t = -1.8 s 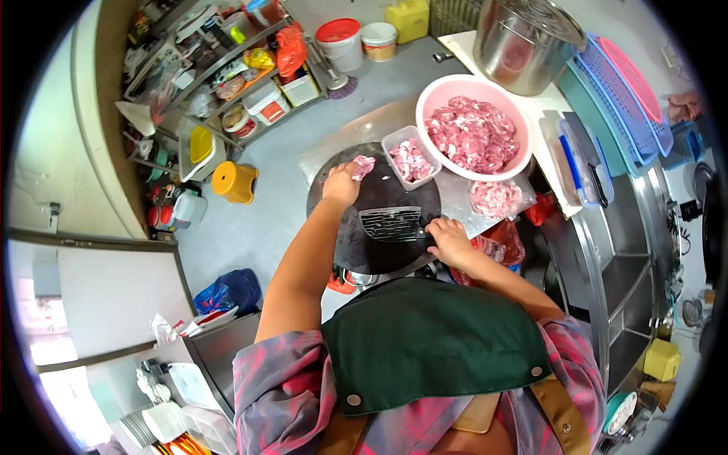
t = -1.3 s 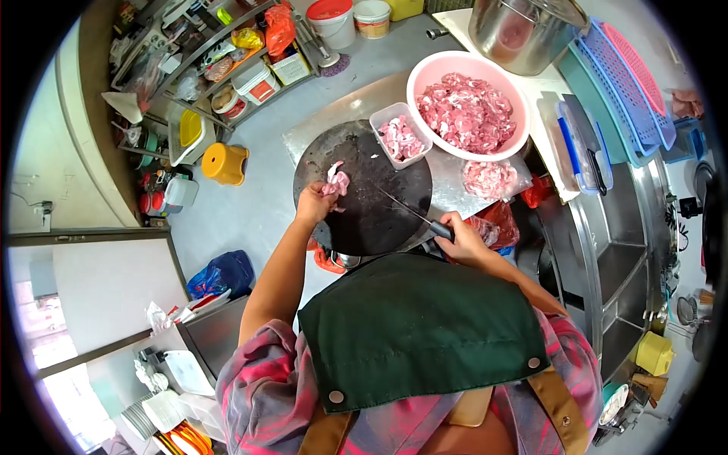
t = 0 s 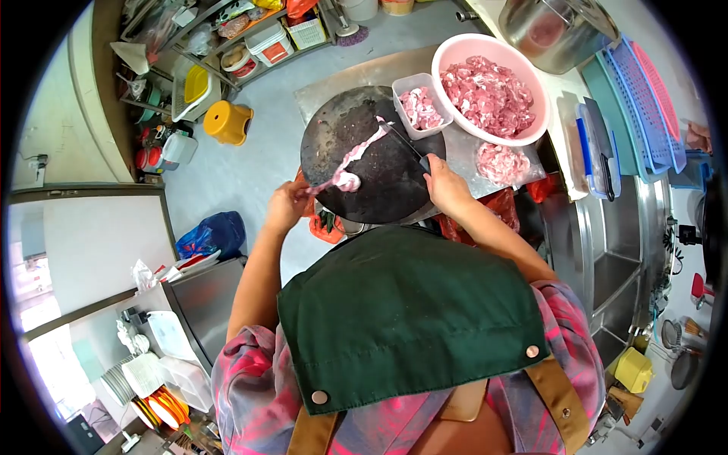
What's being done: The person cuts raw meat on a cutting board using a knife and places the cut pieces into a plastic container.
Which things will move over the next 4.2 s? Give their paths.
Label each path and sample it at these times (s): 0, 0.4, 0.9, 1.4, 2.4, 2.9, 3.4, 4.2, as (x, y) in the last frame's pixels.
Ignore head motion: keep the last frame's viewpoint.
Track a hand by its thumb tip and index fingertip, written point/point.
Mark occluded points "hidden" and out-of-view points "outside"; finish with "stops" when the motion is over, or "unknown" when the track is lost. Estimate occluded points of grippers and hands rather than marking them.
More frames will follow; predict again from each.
dark cleaver with black handle: (408, 147) (408, 149) (419, 152) (403, 163) (406, 165) (370, 149) (409, 153) (411, 167)
strip of raw fatty meat: (346, 171) (308, 173) (373, 158) (372, 162) (368, 163) (366, 161) (376, 156) (371, 164)
left hand: (305, 196)/(305, 188) (229, 211)/(234, 201) (365, 149)/(366, 113) (346, 184)/(351, 181) (374, 179)/(370, 168) (372, 168)/(371, 164) (379, 145)/(375, 143) (367, 173)/(365, 169)
right hand: (427, 175)/(432, 157) (427, 180)/(432, 161) (441, 186)/(447, 166) (420, 189)/(420, 166) (427, 192)/(426, 172) (390, 173)/(392, 160) (430, 186)/(434, 166) (430, 194)/(433, 177)

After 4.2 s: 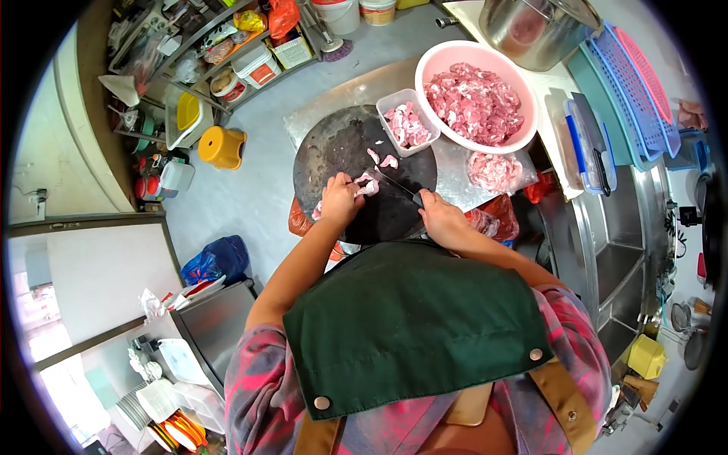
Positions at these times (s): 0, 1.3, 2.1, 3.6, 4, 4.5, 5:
dark cleaver with black handle: (400, 188) (393, 200) (392, 204) (380, 217) (347, 207) (387, 175) (392, 198)
strip of raw fatty meat: (363, 187) (357, 198) (354, 201) (352, 215) (350, 210) (362, 185) (351, 204)
left hand: (359, 196)/(357, 192) (356, 216)/(349, 201) (358, 216)/(358, 214) (349, 223)/(350, 220) (347, 220)/(347, 219) (367, 194)/(357, 179) (346, 218)/(345, 207)
right hand: (422, 211)/(424, 194) (416, 224)/(416, 205) (420, 228)/(420, 208) (407, 242)/(410, 226) (373, 229)/(377, 216) (415, 205)/(419, 189) (417, 225)/(419, 206)

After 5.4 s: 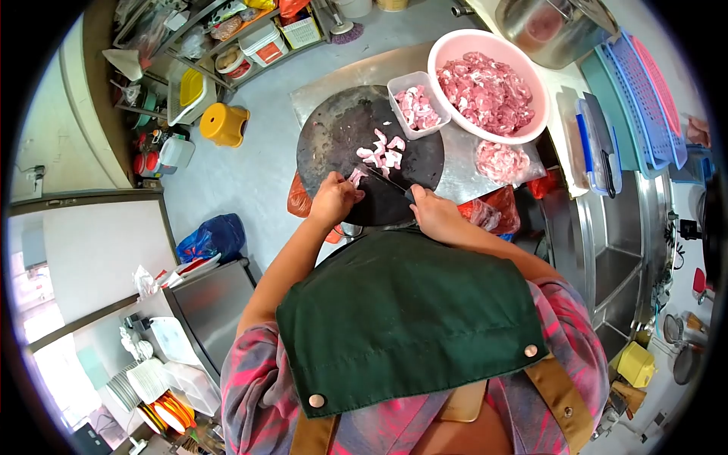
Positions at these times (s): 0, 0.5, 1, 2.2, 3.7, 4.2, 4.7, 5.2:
dark cleaver with black handle: (387, 182) (387, 184) (340, 172) (385, 182) (388, 181) (377, 191) (356, 200) (402, 183)
strip of raw fatty meat: (355, 180) (349, 185) (350, 187) (360, 181) (347, 196) (347, 198) (348, 191) (357, 172)
left hand: (357, 198)/(353, 195) (345, 198)/(335, 198) (350, 190)/(350, 189) (367, 204)/(359, 189) (351, 213)/(342, 198) (347, 216)/(346, 209) (348, 211)/(347, 208) (348, 201)/(343, 193)
right hand: (412, 207)/(417, 194) (409, 209)/(413, 193) (366, 192)/(370, 182) (409, 206)/(415, 195) (404, 205)/(409, 190) (404, 213)/(411, 200) (377, 216)/(382, 205) (423, 216)/(431, 204)

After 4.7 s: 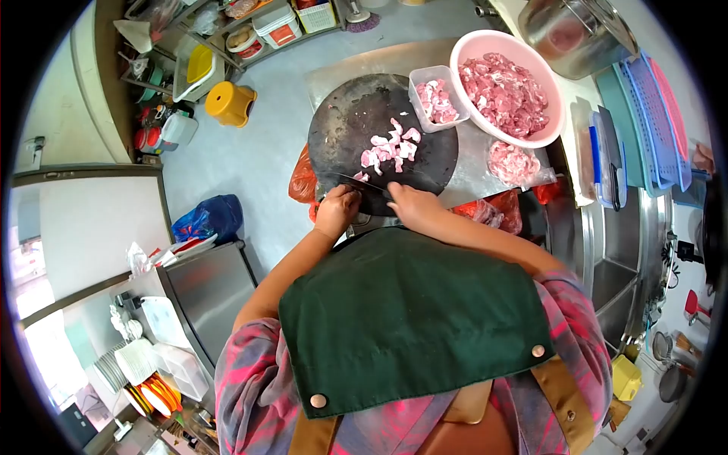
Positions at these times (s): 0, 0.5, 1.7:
dark cleaver with black handle: (369, 188) (416, 174) (478, 128)
strip of raw fatty meat: (359, 179) (370, 160) (444, 101)
left hand: (358, 199)/(358, 195) (360, 189)/(355, 179) (430, 78)/(428, 71)
right hand: (388, 206)/(394, 195) (434, 210)/(443, 199) (476, 165)/(483, 151)

